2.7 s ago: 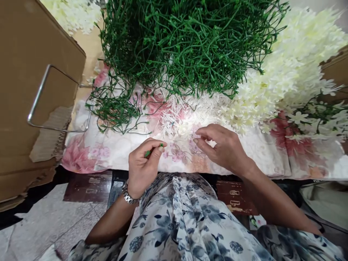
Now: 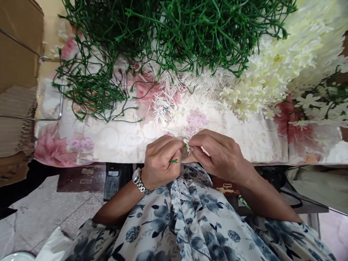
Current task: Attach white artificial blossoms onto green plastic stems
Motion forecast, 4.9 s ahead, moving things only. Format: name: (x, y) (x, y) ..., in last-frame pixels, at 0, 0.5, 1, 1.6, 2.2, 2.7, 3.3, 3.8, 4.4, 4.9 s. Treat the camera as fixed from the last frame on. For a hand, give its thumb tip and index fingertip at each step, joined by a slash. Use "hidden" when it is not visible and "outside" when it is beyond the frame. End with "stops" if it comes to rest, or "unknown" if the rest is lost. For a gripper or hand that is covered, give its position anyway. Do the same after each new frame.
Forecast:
green plastic stem: (176, 157) (179, 156) (181, 152) (157, 150) (169, 146) (167, 140) (171, 142) (171, 143) (177, 138) (182, 143)
white artificial blossom: (186, 144) (187, 143) (187, 144) (171, 144) (174, 143) (177, 142) (181, 153) (180, 155) (177, 179) (176, 179)
white artificial blossom: hidden hidden hidden hidden hidden hidden hidden hidden (196, 127) (191, 143)
left hand: (176, 149)/(185, 150) (175, 148)/(184, 149) (179, 146)/(184, 151) (158, 148)/(169, 138) (174, 151)/(178, 143) (167, 142)/(169, 143) (171, 145)/(174, 145) (171, 146)/(174, 145) (176, 141)/(181, 137) (179, 145)/(186, 143)
right hand: (194, 148)/(190, 149) (193, 145)/(189, 145) (192, 142)/(189, 143) (204, 136)/(195, 133) (179, 147)/(173, 148) (183, 112)/(182, 108) (205, 111)/(198, 113) (187, 110)/(185, 113) (200, 127)/(199, 131) (200, 142)/(196, 145)

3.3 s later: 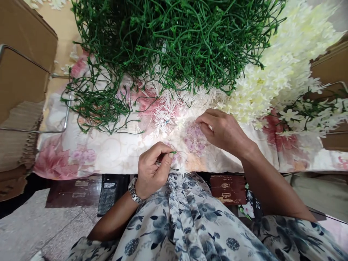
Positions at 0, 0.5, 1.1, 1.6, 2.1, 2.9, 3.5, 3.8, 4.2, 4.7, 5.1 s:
green plastic stem: (173, 153) (172, 154) (178, 150) (183, 154) (180, 151) (177, 150) (177, 151) (177, 151) (177, 151) (183, 150) (202, 152)
white artificial blossom: (182, 163) (182, 165) (180, 189) (179, 189) (176, 187) (171, 188) (172, 189) (172, 188) (172, 188) (180, 185) (210, 168)
white artificial blossom: hidden hidden (195, 140) (191, 155) (187, 152) (181, 147) (182, 149) (182, 150) (181, 149) (187, 149) (210, 146)
left hand: (172, 155)/(175, 156) (172, 157)/(176, 156) (177, 152)/(182, 149) (180, 156)/(187, 154) (178, 153)/(185, 153) (176, 151)/(180, 151) (176, 151)/(181, 153) (177, 151)/(181, 154) (176, 150)/(181, 152) (180, 151)/(186, 152) (200, 144)/(206, 146)
right hand: (203, 124)/(196, 125) (186, 123)/(184, 125) (199, 140)/(199, 143) (200, 153)/(196, 156) (191, 151)/(189, 152) (185, 148)/(184, 149) (186, 149)/(186, 151) (187, 150)/(185, 151) (185, 149)/(183, 150) (193, 151)/(190, 151) (216, 146)/(212, 147)

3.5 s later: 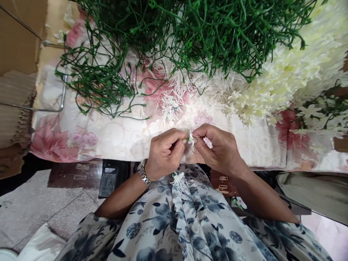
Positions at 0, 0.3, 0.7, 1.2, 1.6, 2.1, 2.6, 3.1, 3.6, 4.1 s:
green plastic stem: (185, 141) (186, 141) (185, 141) (192, 140) (214, 143) (218, 137) (221, 136) (217, 133) (216, 134) (213, 135)
white artificial blossom: (178, 179) (178, 178) (178, 178) (187, 176) (221, 160) (226, 151) (227, 158) (226, 150) (226, 151) (221, 151)
white artificial blossom: (191, 138) (190, 140) (189, 138) (197, 139) (224, 137) (227, 130) (231, 129) (225, 126) (224, 125) (219, 125)
left hand: (184, 141)/(190, 143) (185, 140)/(189, 144) (184, 140)/(189, 142) (188, 141)/(195, 142) (213, 135)/(219, 137) (216, 129)/(220, 136) (220, 128)/(223, 134) (215, 125)/(220, 131) (214, 124)/(219, 129) (210, 125)/(215, 130)
right hand: (196, 139)/(195, 141) (196, 140)/(194, 141) (193, 139)/(192, 140) (203, 141)/(199, 141) (232, 138)/(227, 139) (236, 132)/(231, 133) (239, 128)/(233, 129) (233, 127)/(228, 128) (226, 127)/(226, 128) (224, 126)/(222, 128)

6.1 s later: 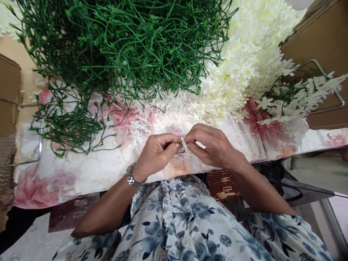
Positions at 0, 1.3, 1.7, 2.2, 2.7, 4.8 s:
left hand: (180, 146)/(183, 151) (173, 145)/(177, 155) (172, 145)/(173, 156) (177, 141)/(179, 147) (178, 144)/(182, 148) (134, 144)/(139, 135)
right hand: (189, 144)/(186, 144) (186, 144)/(180, 145) (185, 144)/(179, 145) (186, 144)/(184, 143) (187, 142)/(185, 144) (264, 112)/(262, 100)

